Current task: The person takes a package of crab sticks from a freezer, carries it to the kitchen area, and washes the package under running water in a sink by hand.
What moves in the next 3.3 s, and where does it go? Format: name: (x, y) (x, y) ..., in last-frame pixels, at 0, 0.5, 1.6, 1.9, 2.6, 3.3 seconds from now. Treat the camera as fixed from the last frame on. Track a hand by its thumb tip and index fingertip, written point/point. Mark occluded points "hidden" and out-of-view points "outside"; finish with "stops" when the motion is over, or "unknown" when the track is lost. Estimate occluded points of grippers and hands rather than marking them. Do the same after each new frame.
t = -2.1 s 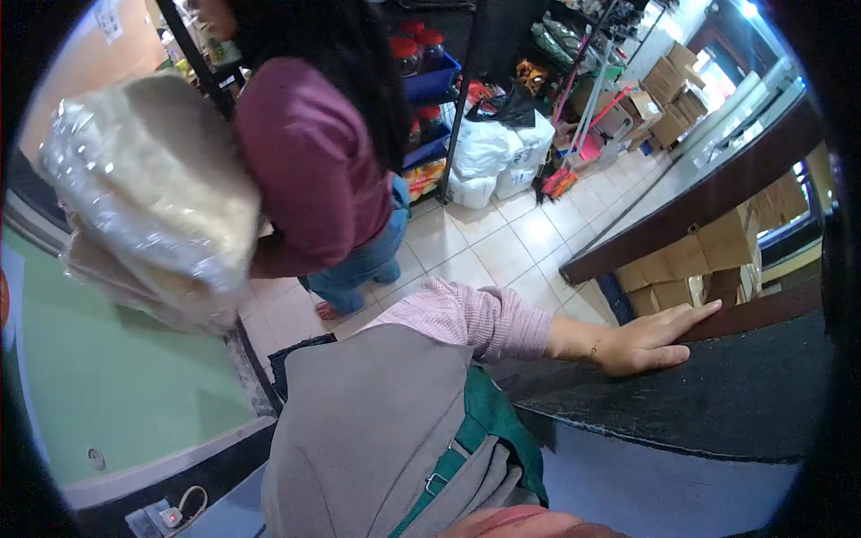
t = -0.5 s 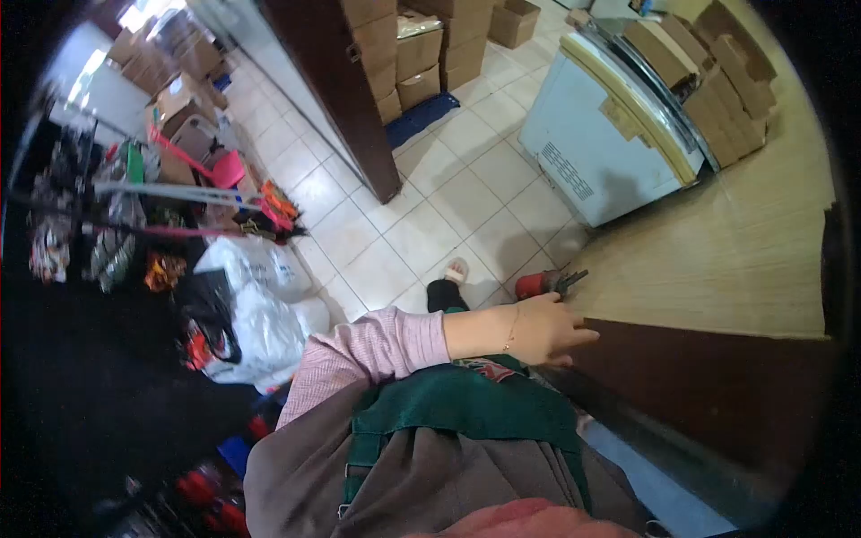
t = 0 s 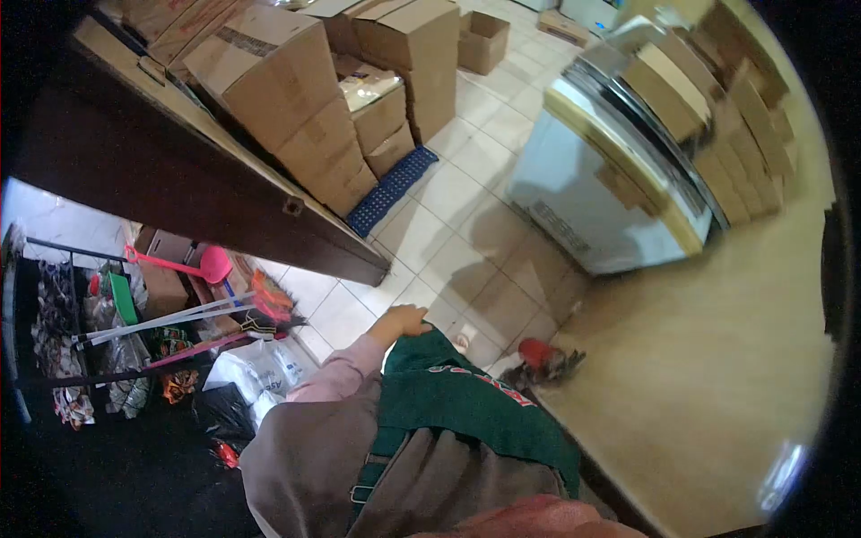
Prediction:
left hand: (429, 330)/(425, 312) (431, 147)/(429, 140) (428, 18)/(419, 12) (429, 7)/(423, 3) outside outside

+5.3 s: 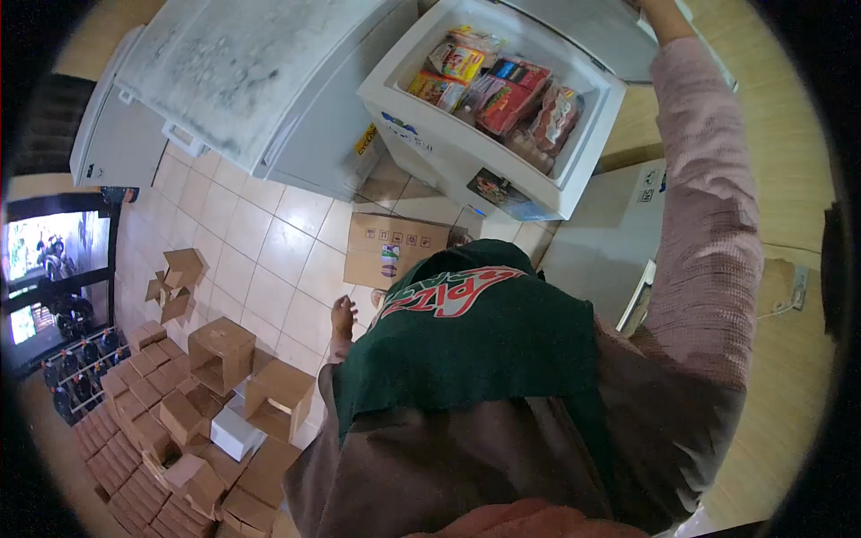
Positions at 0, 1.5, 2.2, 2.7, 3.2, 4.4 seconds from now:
package of red crab sticks: (480, 91) hidden hidden (375, 208) (298, 441) (299, 525)
white lid of small chest freezer: (599, 30) hidden hidden (649, 70) (479, 136) hidden

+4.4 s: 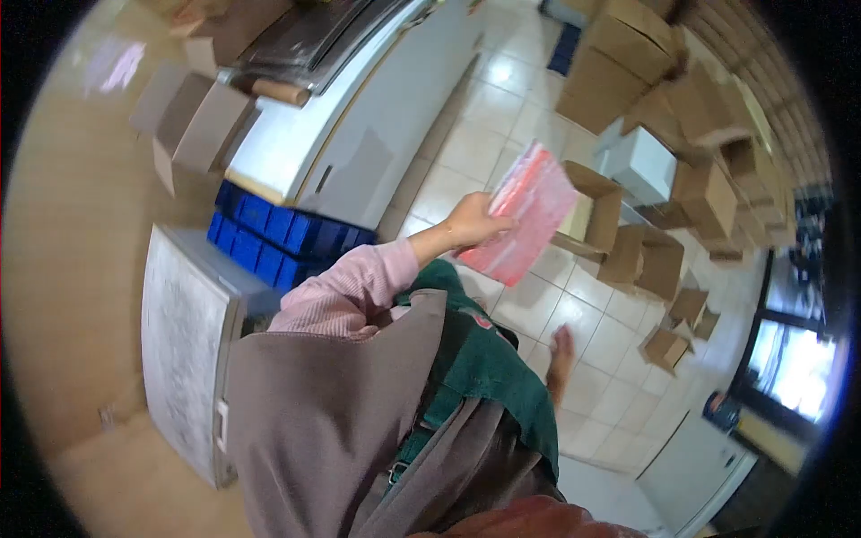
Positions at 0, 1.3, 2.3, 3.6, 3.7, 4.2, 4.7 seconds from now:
package of red crab sticks: (522, 215) outside outside outside outside outside outside
left hand: (511, 227)/(500, 220) outside outside outside outside outside outside
right hand: (562, 333)/(564, 326) outside outside outside outside outside outside

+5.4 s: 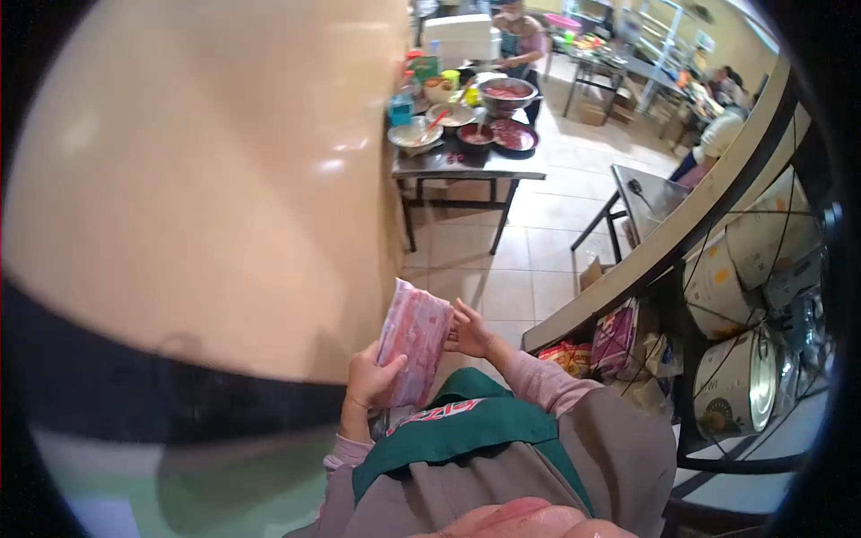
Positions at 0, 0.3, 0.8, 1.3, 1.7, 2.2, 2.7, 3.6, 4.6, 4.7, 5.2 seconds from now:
package of red crab sticks: (412, 344) (454, 245) (520, 173) (589, 146) (616, 133) (617, 113) (617, 85) (598, 59) (559, 28) (553, 27) (517, 22)
left hand: (404, 357)/(391, 345) (443, 239)/(440, 235) (521, 158)/(516, 156) (584, 129)/(581, 132) (603, 121)/(601, 126) (602, 103)/(601, 107) (612, 74)/(609, 77) (590, 57)/(589, 60) (552, 27)/(551, 28) (547, 26)/(545, 28) (511, 21)/(510, 24)
right hand: (460, 299)/(438, 308) (484, 244)/(466, 259) (537, 181)/(526, 194) (604, 153)/(596, 163) (628, 132)/(627, 141) (626, 113)/(627, 120) (625, 93)/(624, 97) (606, 57)/(605, 61) (566, 28)/(566, 30) (560, 26)/(560, 27) (524, 20)/(523, 22)

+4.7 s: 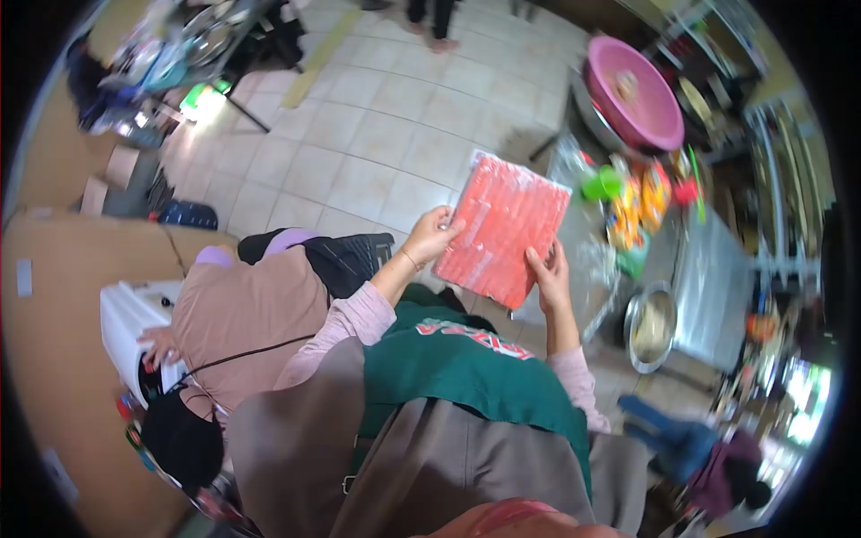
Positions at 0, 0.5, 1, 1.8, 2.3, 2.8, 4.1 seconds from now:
package of red crab sticks: (502, 230) (399, 105) (314, 27) (154, 122) (105, 154) (87, 184) (56, 280)
left hand: (464, 222)/(463, 215) (372, 98)/(370, 110) (302, 36)/(298, 36) (146, 131)/(147, 141) (103, 164)/(104, 171) (86, 192)/(88, 195) (54, 282)/(56, 285)
right hand: (530, 248)/(542, 230) (425, 104)/(434, 95) (335, 14)/(338, 10) (159, 107)/(160, 109) (104, 140)/(108, 141) (84, 175)/(87, 177) (55, 277)/(58, 279)

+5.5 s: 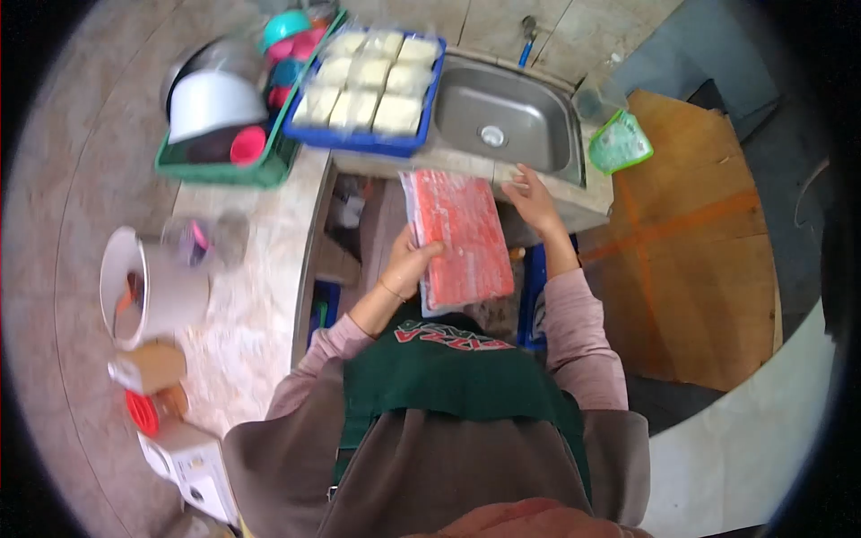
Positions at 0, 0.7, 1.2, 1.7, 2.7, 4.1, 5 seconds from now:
package of red crab sticks: (459, 239) (502, 122) (505, 133) (508, 131) (510, 116) (513, 120) (508, 128)
left hand: (443, 249)/(439, 224) (495, 117)/(487, 113) (501, 130)/(491, 130) (502, 127)/(496, 127) (508, 115)/(503, 115) (517, 125)/(508, 119) (480, 121)/(468, 119)
right hand: (504, 183)/(520, 166) (526, 37)/(539, 37) (537, 37)/(539, 33) (538, 40)/(538, 35) (527, 122)/(521, 122) (524, 128)/(537, 120) (528, 127)/(536, 121)

